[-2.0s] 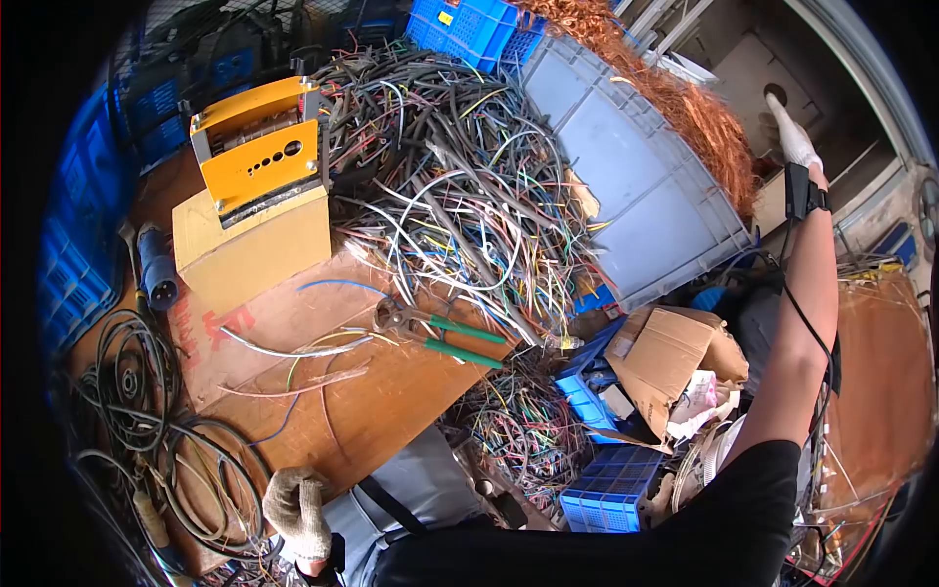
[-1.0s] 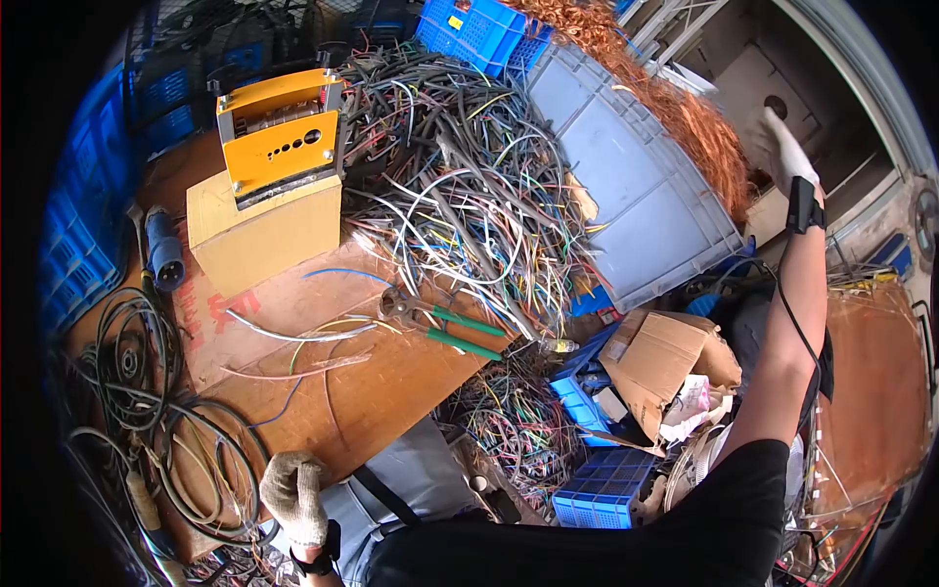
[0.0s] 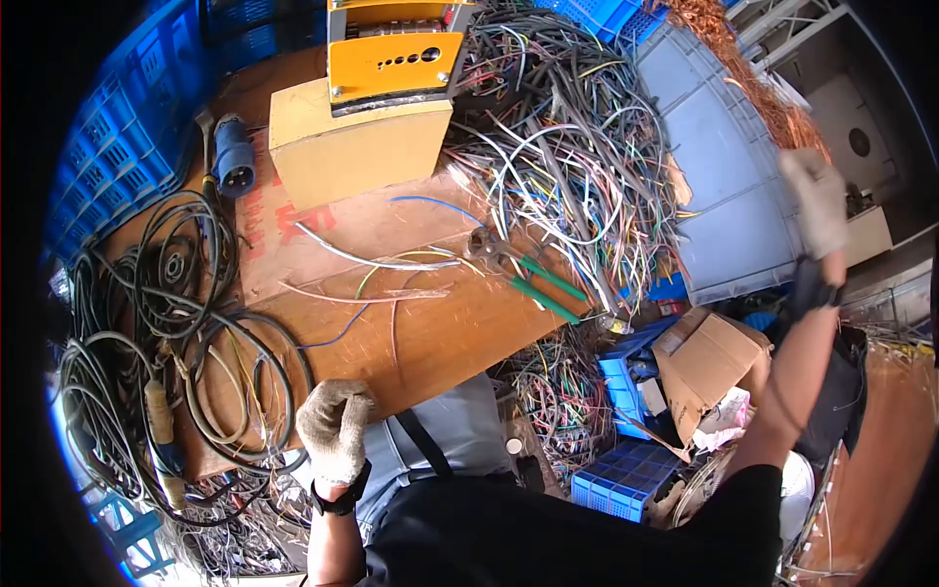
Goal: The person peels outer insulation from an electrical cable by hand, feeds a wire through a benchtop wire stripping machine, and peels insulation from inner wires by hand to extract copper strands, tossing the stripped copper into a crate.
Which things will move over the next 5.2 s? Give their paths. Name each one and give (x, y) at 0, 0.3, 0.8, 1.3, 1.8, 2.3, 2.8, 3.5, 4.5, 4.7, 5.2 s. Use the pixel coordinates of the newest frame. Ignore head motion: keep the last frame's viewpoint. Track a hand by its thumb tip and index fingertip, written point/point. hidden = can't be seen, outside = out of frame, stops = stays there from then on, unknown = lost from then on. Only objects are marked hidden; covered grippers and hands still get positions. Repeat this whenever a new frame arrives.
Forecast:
right hand: (778, 161)/(781, 170) (540, 339)/(549, 298) (471, 334)/(481, 297) (462, 377)/(476, 356) (473, 341)/(489, 320) (473, 330)/(478, 326) (466, 348)/(475, 327) (473, 334)/(478, 329) (471, 331)/(478, 329) (469, 334)/(476, 331) (489, 320)/(495, 315)

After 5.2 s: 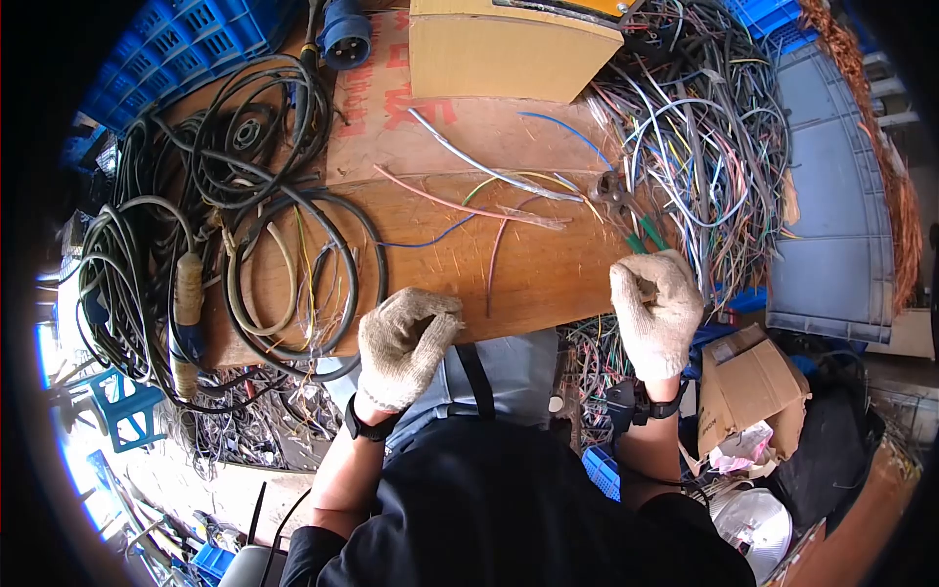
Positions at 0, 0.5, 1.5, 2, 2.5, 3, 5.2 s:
left hand: (453, 324)/(452, 312) (454, 323)/(453, 311) (454, 324)/(454, 312) (456, 323)/(455, 313) (436, 328)/(444, 330) stops
right hand: (616, 271)/(625, 269) (587, 289)/(604, 272) (609, 282)/(613, 271) (598, 292)/(603, 287) (501, 299)/(524, 240) (468, 250)/(483, 245) (567, 271)/(571, 264)

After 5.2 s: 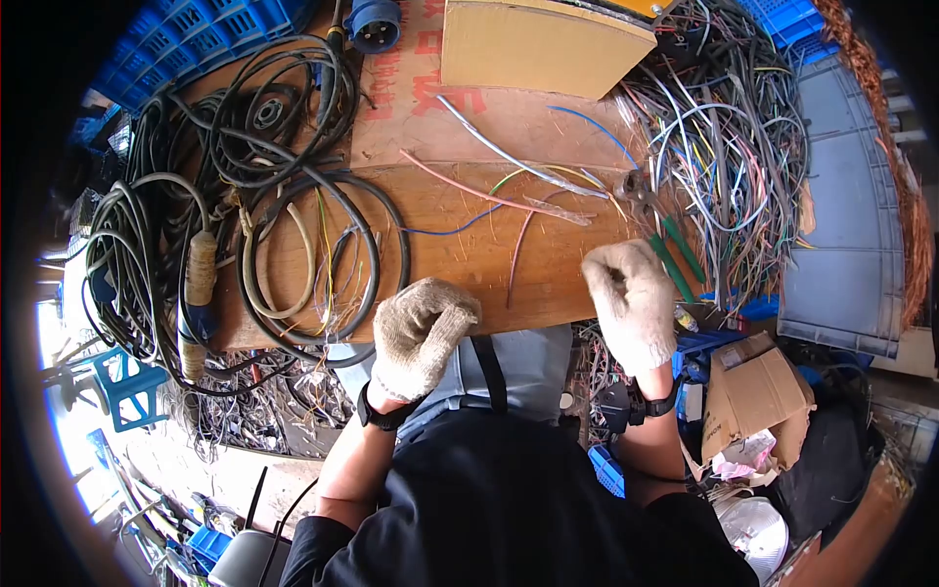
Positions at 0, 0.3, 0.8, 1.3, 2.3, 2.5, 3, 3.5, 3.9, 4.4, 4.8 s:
left hand: (460, 311)/(468, 316) (463, 312)/(469, 319) (463, 314)/(469, 316) (469, 317)/(471, 317) (467, 316)/(472, 317) (468, 316)/(471, 317) (465, 313)/(470, 317) (467, 317)/(471, 317) (520, 407)/(518, 402) (466, 274)/(509, 277) (451, 260)/(501, 253)
right hand: (594, 266)/(597, 260) (575, 289)/(597, 263) (587, 270)/(592, 265) (612, 271)/(617, 260) (608, 280)/(615, 274) (603, 281)/(615, 270) (587, 266)/(593, 265) (581, 285)/(586, 281) (614, 301)/(618, 296) (610, 305)/(616, 302) (626, 307)/(630, 304)

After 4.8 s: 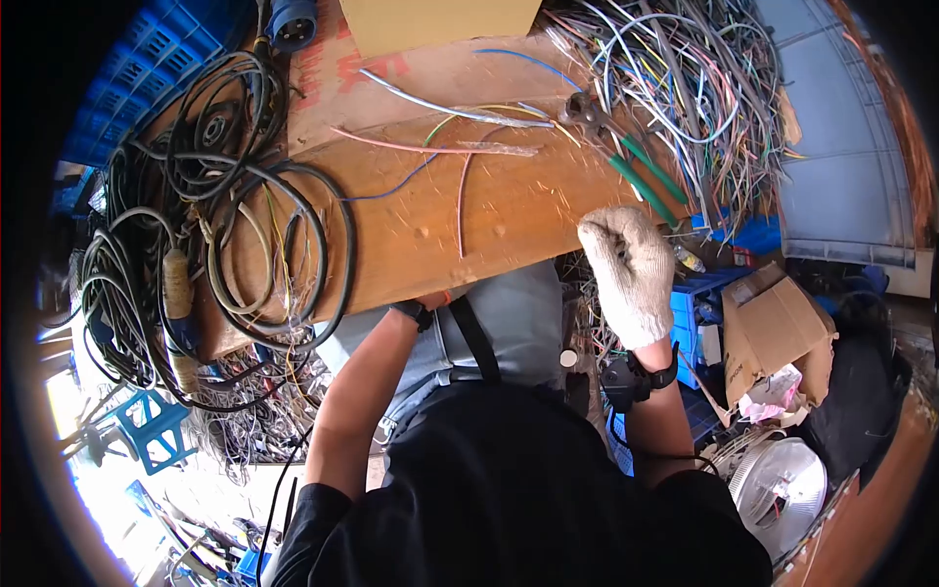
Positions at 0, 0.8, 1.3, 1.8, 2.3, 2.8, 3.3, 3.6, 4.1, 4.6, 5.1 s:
small bunch of copper strands: hidden hidden (544, 204) (538, 203) (566, 186) hidden hidden hidden hidden hidden hidden
left hand: (411, 227)/(460, 209) (506, 338)/(502, 339) (526, 246)/(525, 255) (538, 249)/(534, 261) (449, 262)/(457, 270) (406, 260)/(406, 272) (402, 259)/(406, 269) (403, 259)/(407, 272) (403, 269)/(407, 277) (400, 265)/(408, 269) (407, 271)/(411, 267)
right hand: (586, 231)/(591, 228) (601, 244)/(605, 241) (562, 235)/(552, 228) (550, 219)/(541, 211) (583, 200)/(574, 190) unknown

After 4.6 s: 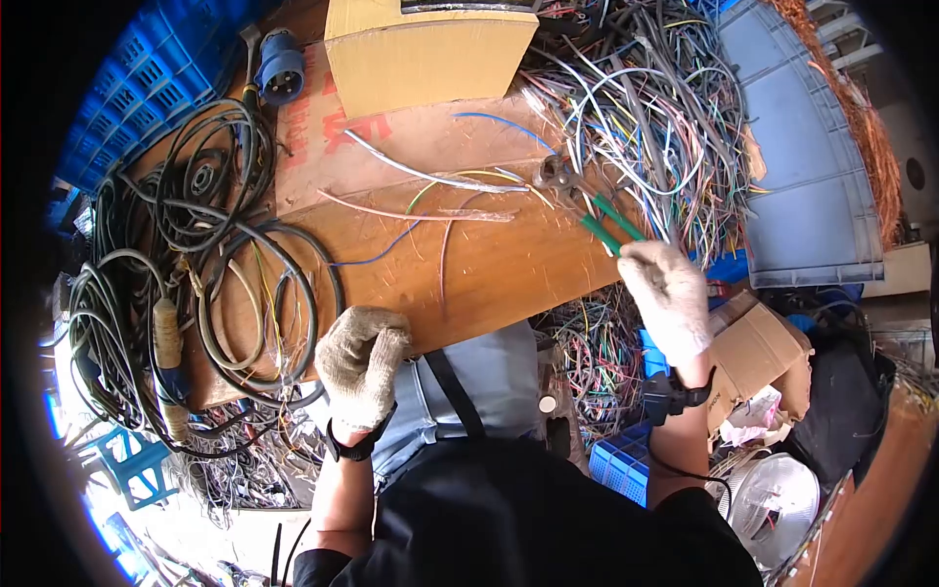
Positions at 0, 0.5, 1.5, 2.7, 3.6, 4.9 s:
left hand: (390, 332)/(397, 335) (397, 337)/(401, 333) (393, 332)/(399, 334) (366, 378)/(383, 384) (420, 488)/(413, 477) (402, 442)/(395, 435)
right hand: (626, 267)/(627, 255) (605, 284)/(610, 277) (649, 257)/(614, 259) (621, 277)/(604, 289) (573, 279)/(564, 283) (540, 265)/(542, 254)

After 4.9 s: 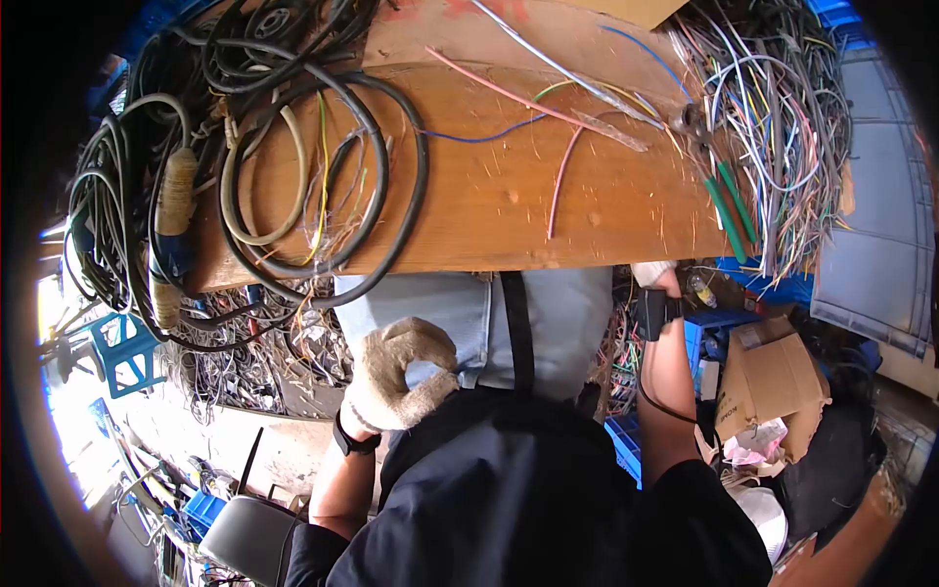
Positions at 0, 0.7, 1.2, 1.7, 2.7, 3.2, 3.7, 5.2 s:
pink wire with frayed copper end: (540, 107) (540, 107) (540, 107) (540, 107) (540, 107) (536, 105) (552, 94) (519, 128)
left hand: (452, 378)/(445, 367) (462, 375)/(456, 368) (505, 402)/(499, 378) (307, 192)/(480, 128) (524, 251)/(541, 213) (518, 236)/(529, 211) stops
right hand: (628, 217)/(630, 207) (608, 228)/(623, 209) (790, 253)/(699, 202) (739, 118)/(643, 84) (682, 184)/(678, 185) (613, 130)/(617, 124) (634, 163)/(636, 155) (608, 85)/(618, 86)

